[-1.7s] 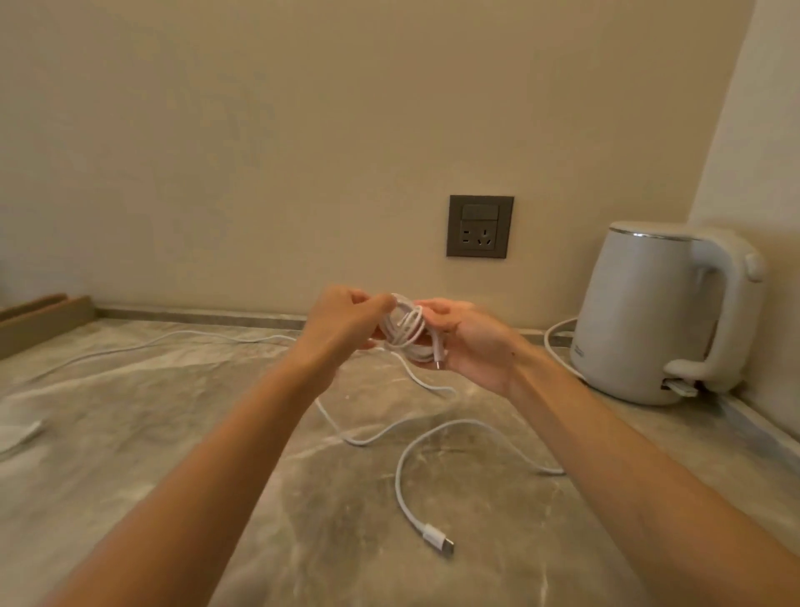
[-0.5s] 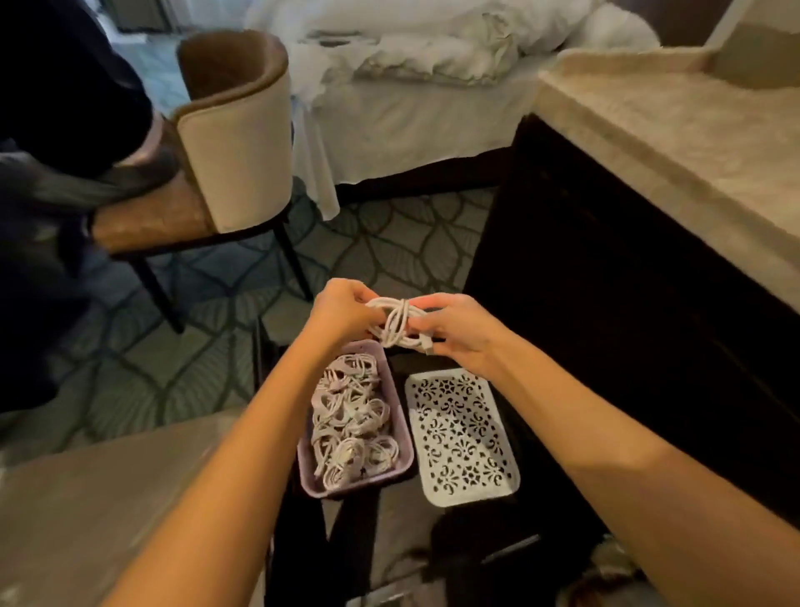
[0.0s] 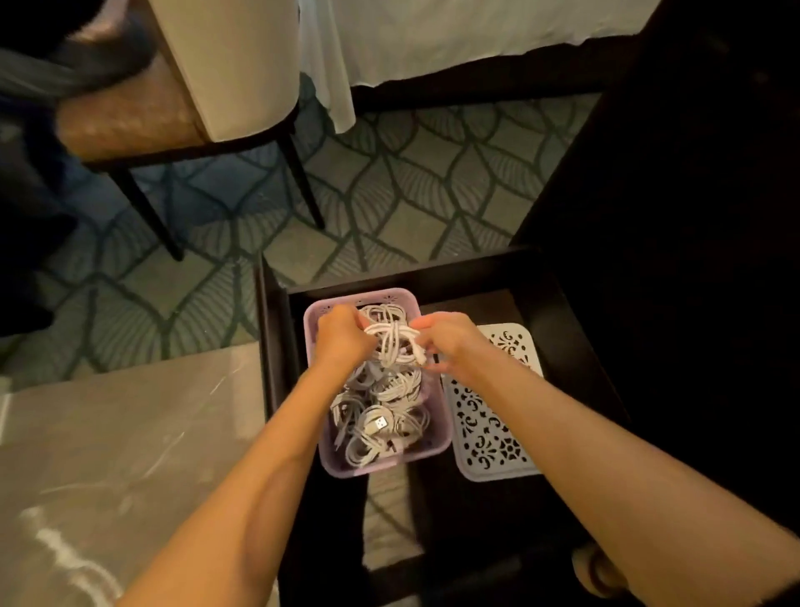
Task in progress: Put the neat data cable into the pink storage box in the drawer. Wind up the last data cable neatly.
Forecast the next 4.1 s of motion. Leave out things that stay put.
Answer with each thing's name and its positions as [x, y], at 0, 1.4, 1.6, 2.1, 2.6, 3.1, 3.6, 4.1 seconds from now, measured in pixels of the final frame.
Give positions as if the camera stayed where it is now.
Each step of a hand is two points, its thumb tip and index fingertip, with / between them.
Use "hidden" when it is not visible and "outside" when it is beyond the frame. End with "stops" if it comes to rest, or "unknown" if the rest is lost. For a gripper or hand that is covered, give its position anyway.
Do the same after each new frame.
left hand: [377, 336]/[375, 338] outside unknown
right hand: [416, 341]/[405, 331] outside unknown

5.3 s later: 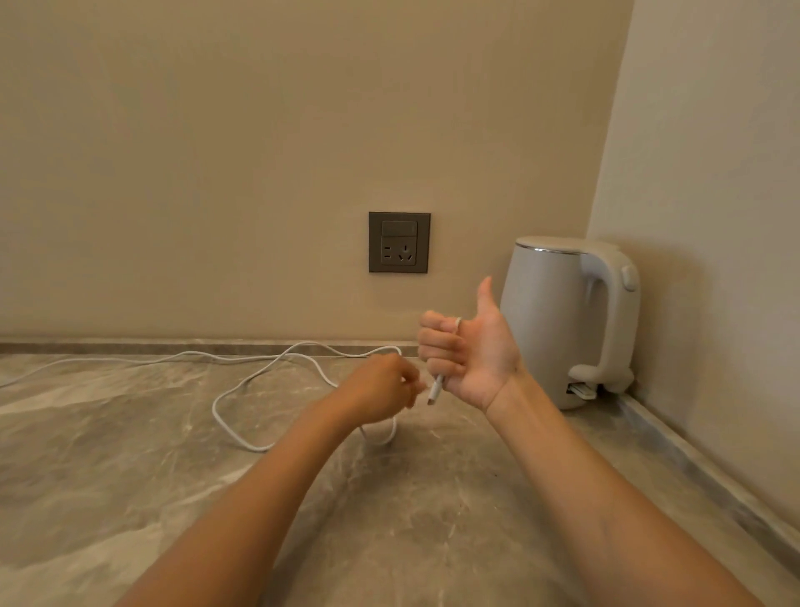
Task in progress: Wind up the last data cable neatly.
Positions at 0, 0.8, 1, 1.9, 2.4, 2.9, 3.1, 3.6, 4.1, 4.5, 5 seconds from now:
white data cable: [362, 363] [394, 357] [398, 354] [435, 361] [450, 357] [433, 373] [431, 371] [440, 353] [450, 356] [441, 371] [414, 381]
left hand: [416, 379]/[413, 400] [415, 317]/[402, 337] [419, 308]/[398, 321] [445, 392]/[445, 428] [432, 392]/[411, 414] [428, 323]/[412, 339] [419, 314]/[401, 325] [421, 373]/[425, 400] [447, 411]/[432, 446] [431, 378]/[410, 396] [404, 307]/[398, 325]
right hand: [486, 274]/[452, 327] [456, 285]/[404, 353] [436, 292]/[409, 376] [509, 291]/[464, 318] [491, 284]/[440, 338] [448, 296]/[416, 369] [437, 297]/[426, 373] [456, 285]/[427, 327] [474, 298]/[441, 326] [455, 292]/[420, 357] [409, 304]/[408, 398]

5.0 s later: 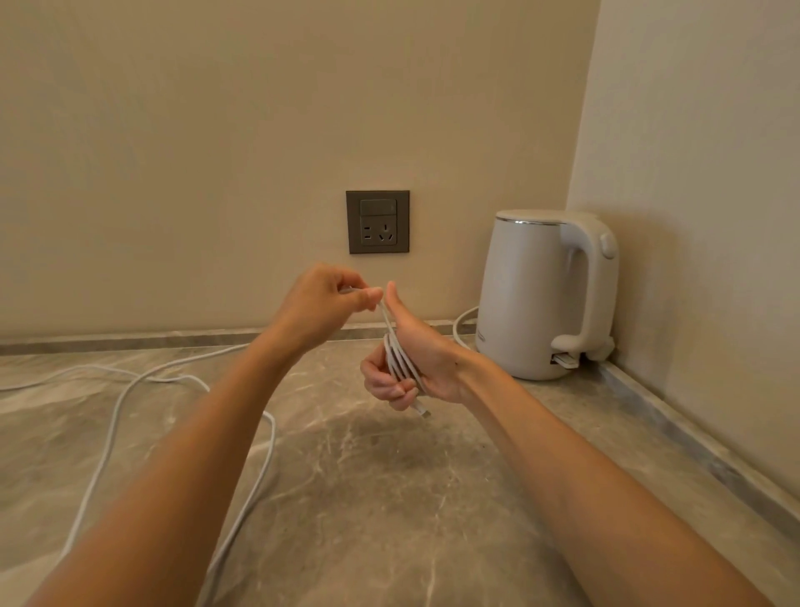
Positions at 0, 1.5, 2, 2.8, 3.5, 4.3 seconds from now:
white data cable: [400, 360] [442, 338] [404, 363] [423, 332] [425, 341] [414, 349]
left hand: [385, 285]/[380, 304] [413, 357]/[393, 386] [400, 286]/[383, 315] [406, 362]/[405, 388] [409, 362]/[397, 387] [397, 280]/[389, 307]
right hand: [391, 282]/[393, 376] [416, 261]/[408, 333] [393, 282]/[396, 383] [467, 271]/[420, 293] [452, 258]/[398, 330] [404, 273]/[403, 364]

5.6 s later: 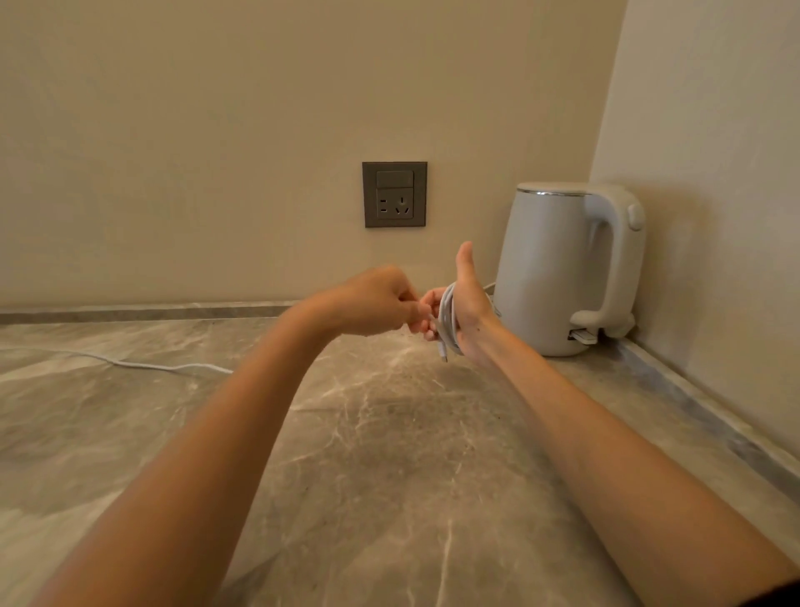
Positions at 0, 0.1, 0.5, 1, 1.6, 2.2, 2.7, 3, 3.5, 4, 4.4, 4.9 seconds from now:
white data cable: [446, 322] [444, 326] [430, 336] [445, 311] [459, 314] [430, 337] [450, 308] [458, 303] [464, 314] [429, 339] [430, 330] [413, 333]
left hand: [432, 300]/[416, 331] [426, 288]/[414, 317] [423, 271]/[404, 300] [420, 320]/[416, 351] [438, 336]/[426, 363] [419, 268]/[395, 285] [415, 294]/[435, 313] [431, 317]/[439, 348] [434, 347]/[424, 375] [423, 281]/[403, 298] [432, 261]/[421, 309] [435, 260]/[395, 313]
right hand: [467, 240]/[423, 313] [457, 244]/[414, 319] [432, 257]/[416, 340] [475, 244]/[435, 274] [492, 241]/[437, 296] [432, 256]/[409, 350] [451, 232]/[418, 296] [482, 231]/[442, 267] [504, 241]/[446, 290] [437, 257]/[411, 339] [416, 248]/[398, 326] unknown

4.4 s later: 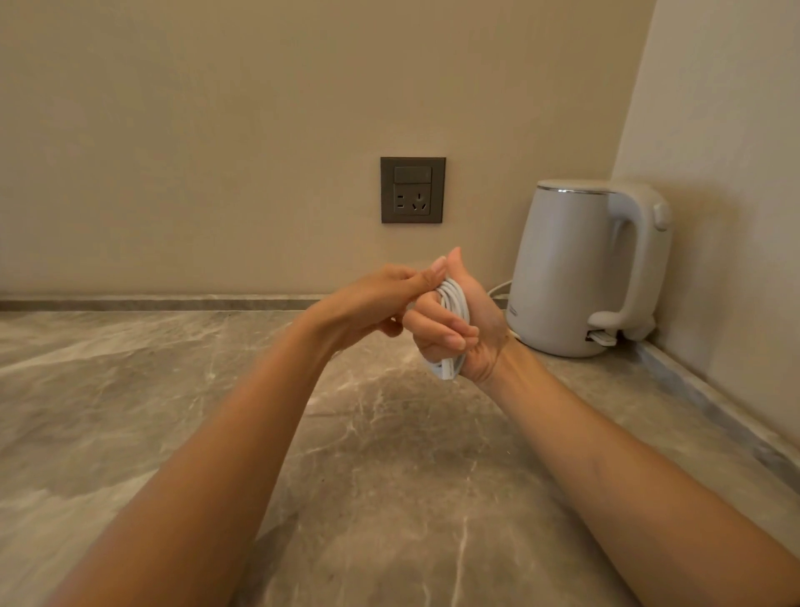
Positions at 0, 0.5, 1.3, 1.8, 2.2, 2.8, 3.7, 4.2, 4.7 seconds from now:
white data cable: [448, 327] [430, 329] [429, 327] [421, 328] [429, 330] [419, 293] [413, 299] [459, 260] [428, 319]
left hand: [451, 258]/[438, 306] [454, 256]/[412, 309] [443, 252]/[457, 321] [440, 261]/[448, 298] [444, 256]/[421, 305] [394, 232]/[402, 273] [374, 227]/[377, 262] [449, 283]/[440, 315] [396, 321]/[395, 336]

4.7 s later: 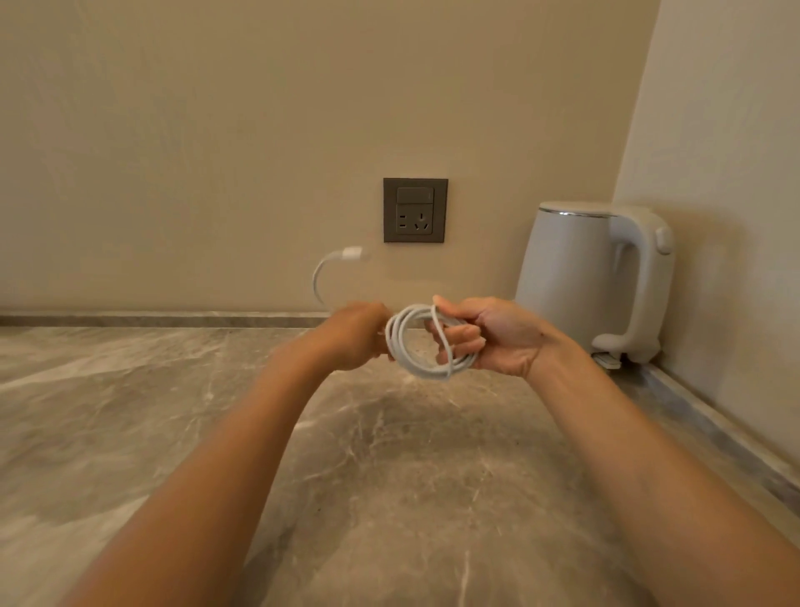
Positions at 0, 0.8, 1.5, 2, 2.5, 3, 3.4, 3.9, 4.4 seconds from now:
white data cable: [430, 340] [432, 335] [460, 281] [431, 353] [411, 380] [416, 378] [420, 380] [413, 381] [410, 380]
left hand: [398, 341]/[396, 356] [423, 272]/[421, 302] [436, 309]/[433, 339] [409, 335]/[404, 341] [412, 318]/[403, 328] [397, 348]/[397, 358] [401, 365]/[408, 374] [429, 299]/[417, 348] [394, 343]/[394, 362]
right hand: [431, 300]/[438, 322] [433, 305]/[426, 323] [480, 267]/[479, 274] [431, 316]/[434, 335] [407, 342]/[407, 358] [416, 354]/[407, 358] [419, 355]/[412, 362] [411, 351]/[410, 359] [411, 352]/[412, 362]

